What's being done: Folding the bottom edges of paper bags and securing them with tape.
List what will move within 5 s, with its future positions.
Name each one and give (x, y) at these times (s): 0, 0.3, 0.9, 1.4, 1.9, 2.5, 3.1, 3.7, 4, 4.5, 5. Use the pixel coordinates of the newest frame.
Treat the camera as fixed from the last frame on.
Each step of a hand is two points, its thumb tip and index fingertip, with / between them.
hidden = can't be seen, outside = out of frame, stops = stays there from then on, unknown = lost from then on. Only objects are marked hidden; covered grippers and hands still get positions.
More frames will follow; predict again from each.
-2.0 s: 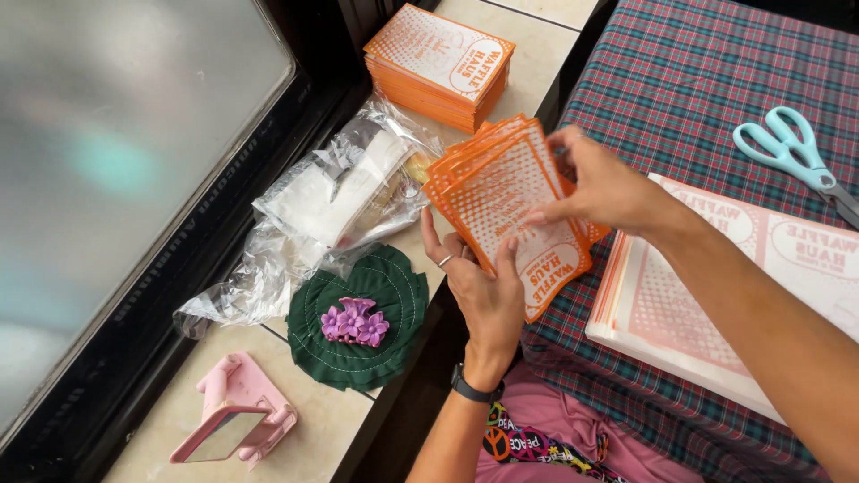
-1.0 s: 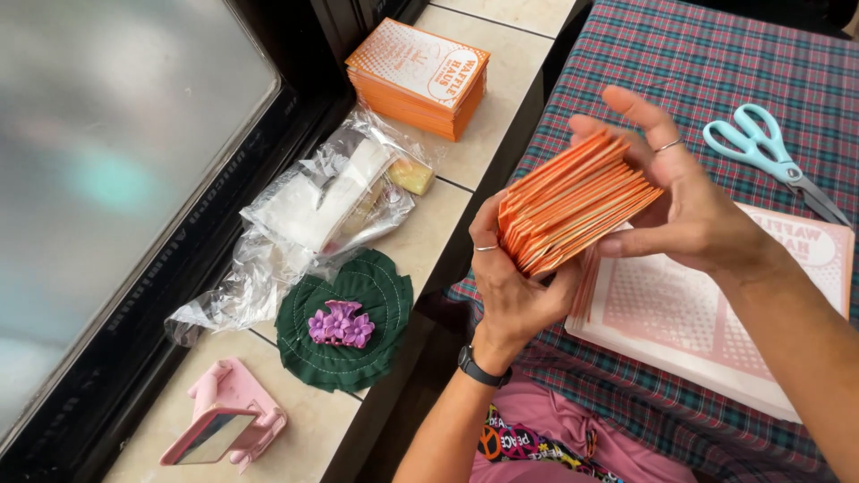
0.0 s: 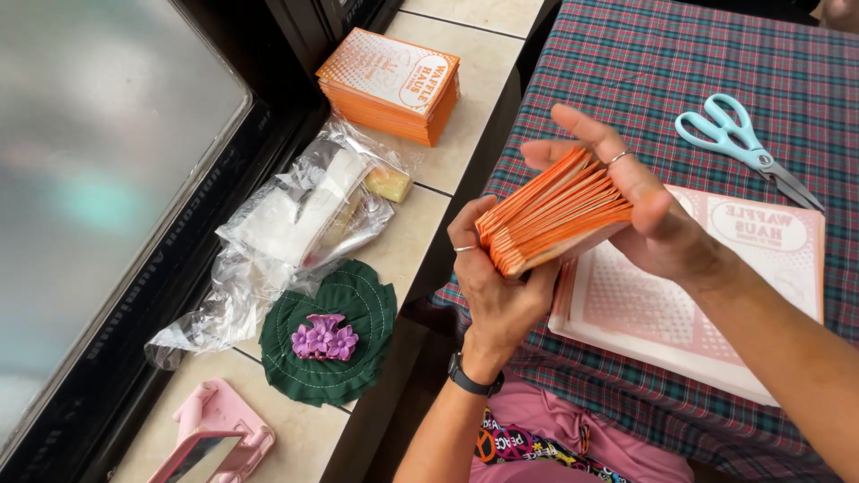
bundle of folded orange paper bags: (557, 215) (551, 212) (551, 212) (521, 219) (537, 223) (558, 183) (527, 149) (525, 96) (548, 81) outside (427, 29)
left hand: (553, 247)/(490, 209) (561, 237)/(504, 209) (572, 243)/(502, 196) (544, 234)/(488, 193) (534, 234)/(518, 220) (502, 245)/(480, 248) (450, 194)/(423, 197) (432, 140)/(417, 139) (452, 155)/(454, 167) (445, 168)/(431, 164) (443, 160)/(429, 155)
right hand: (665, 211)/(556, 119) (563, 285)/(548, 136) (582, 265)/(557, 111) (522, 359)/(470, 203) (541, 241)/(514, 206) (591, 170)/(613, 144) (592, 152)/(582, 111) (587, 104)/(605, 83) (635, 80)/(619, 56) outside (450, 49)/(461, 49)

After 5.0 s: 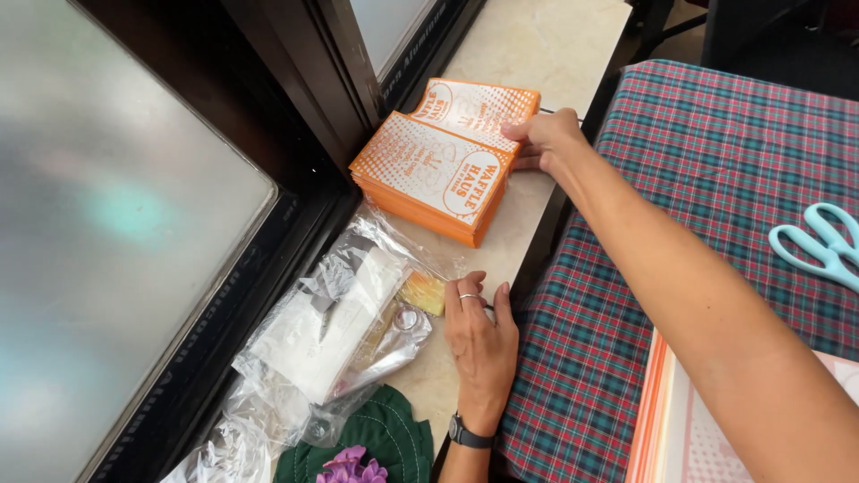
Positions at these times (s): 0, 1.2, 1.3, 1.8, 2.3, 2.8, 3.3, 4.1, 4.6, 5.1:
left hand: (499, 284)/(483, 277) (500, 288)/(484, 276) (500, 287)/(484, 277) (509, 293)/(494, 281) (565, 365)/(552, 344) outside outside outside outside outside
right hand: (502, 134)/(514, 132) (502, 131)/(529, 131) (508, 123)/(531, 130) (587, 126)/(607, 141) outside outside outside outside outside outside

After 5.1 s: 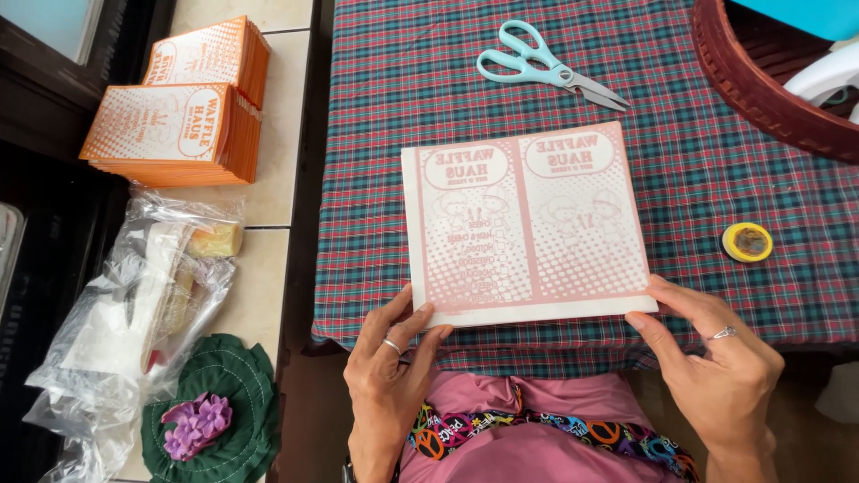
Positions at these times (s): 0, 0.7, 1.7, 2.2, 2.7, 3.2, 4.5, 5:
left hand: (444, 331)/(428, 307) (441, 326)/(427, 305) (473, 338)/(397, 265) (431, 335)/(428, 317) (472, 338)/(441, 306) (527, 321)/(479, 271) (443, 332)/(423, 302) (443, 333)/(423, 305)
right hand: (631, 316)/(654, 290) (633, 309)/(655, 295) (621, 308)/(651, 239) (632, 317)/(637, 301) (610, 248)/(622, 212) (452, 195)/(467, 142) (630, 316)/(639, 286) (525, 318)/(523, 300)

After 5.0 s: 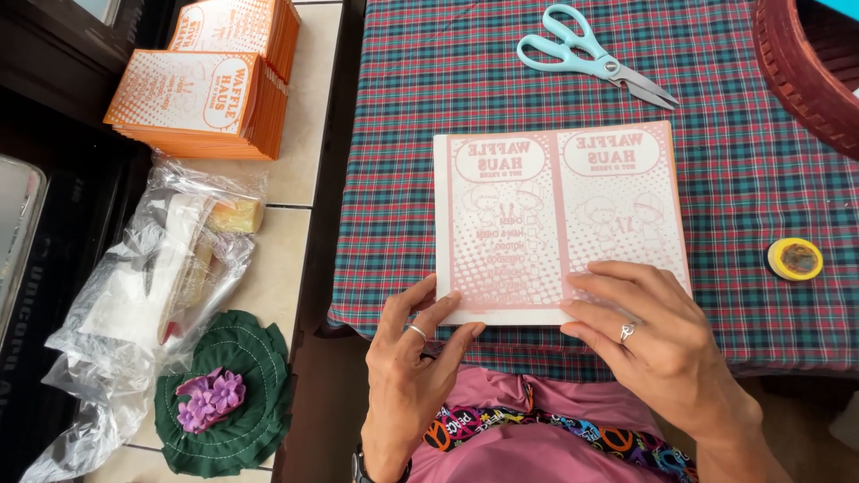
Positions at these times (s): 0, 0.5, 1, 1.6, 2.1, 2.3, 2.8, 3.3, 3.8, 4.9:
unfolded printed paper bag sheet: (560, 225) (560, 225) (560, 225) (561, 220) (561, 215) (566, 216) (572, 220) (631, 177) (622, 196) (566, 196)
left hand: (475, 328)/(458, 298) (473, 328)/(453, 299) (468, 321)/(456, 300) (471, 304)/(458, 298) (426, 297)/(418, 292) (430, 262)/(436, 333) (471, 256)/(465, 262) (459, 261)/(445, 264) (513, 258)/(518, 252) (470, 246)/(427, 206)
right hand: (566, 320)/(566, 302) (566, 324)/(564, 305) (574, 318)/(567, 303) (578, 309)/(575, 300) (584, 292)/(581, 289) (590, 294)/(587, 287) (575, 348)/(590, 318) (725, 229)/(762, 193) (684, 247)/(719, 233) (663, 274)/(679, 245)

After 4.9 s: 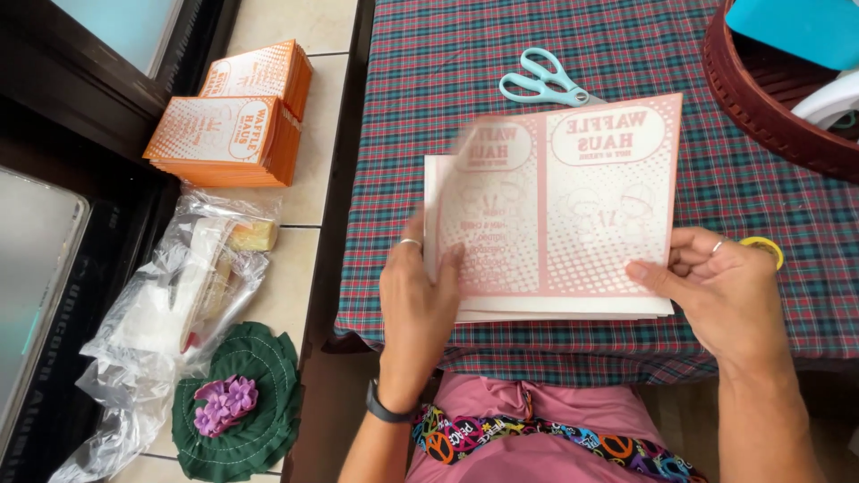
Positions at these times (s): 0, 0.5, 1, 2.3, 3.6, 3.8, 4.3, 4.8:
left hand: (456, 249)/(419, 217) (520, 305)/(532, 296) (509, 304)/(527, 291) (458, 317)/(441, 302) (463, 307)/(456, 298) (466, 309)/(456, 292) (467, 310)/(456, 295) (457, 302)/(451, 297)
right hand: (631, 271)/(643, 245) (641, 275)/(646, 245) (565, 309)/(569, 301) (556, 301)/(553, 295) (561, 307)/(556, 294) (561, 305)/(556, 294) (560, 304)/(555, 290) (563, 307)/(559, 296)

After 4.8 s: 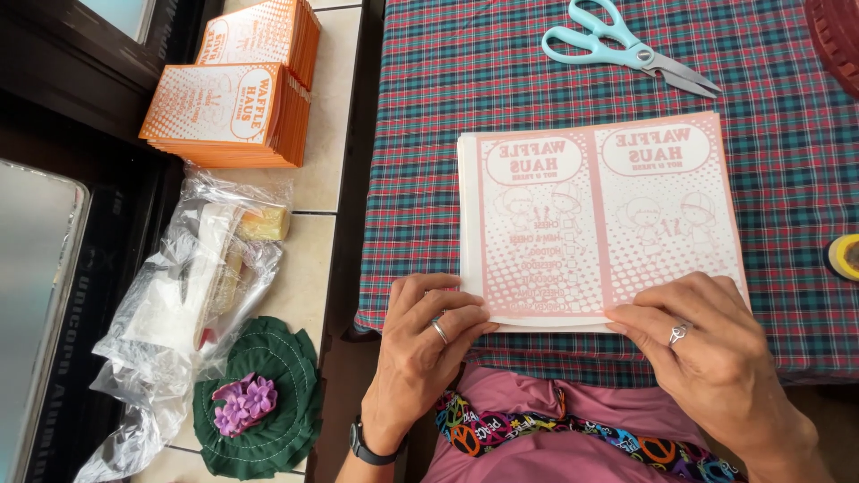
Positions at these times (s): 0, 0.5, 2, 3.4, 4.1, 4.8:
left hand: (490, 319)/(483, 315) (491, 314)/(484, 312) (489, 306)/(475, 317) (517, 360)/(520, 316) (533, 338)/(543, 315) (522, 343)/(594, 311)

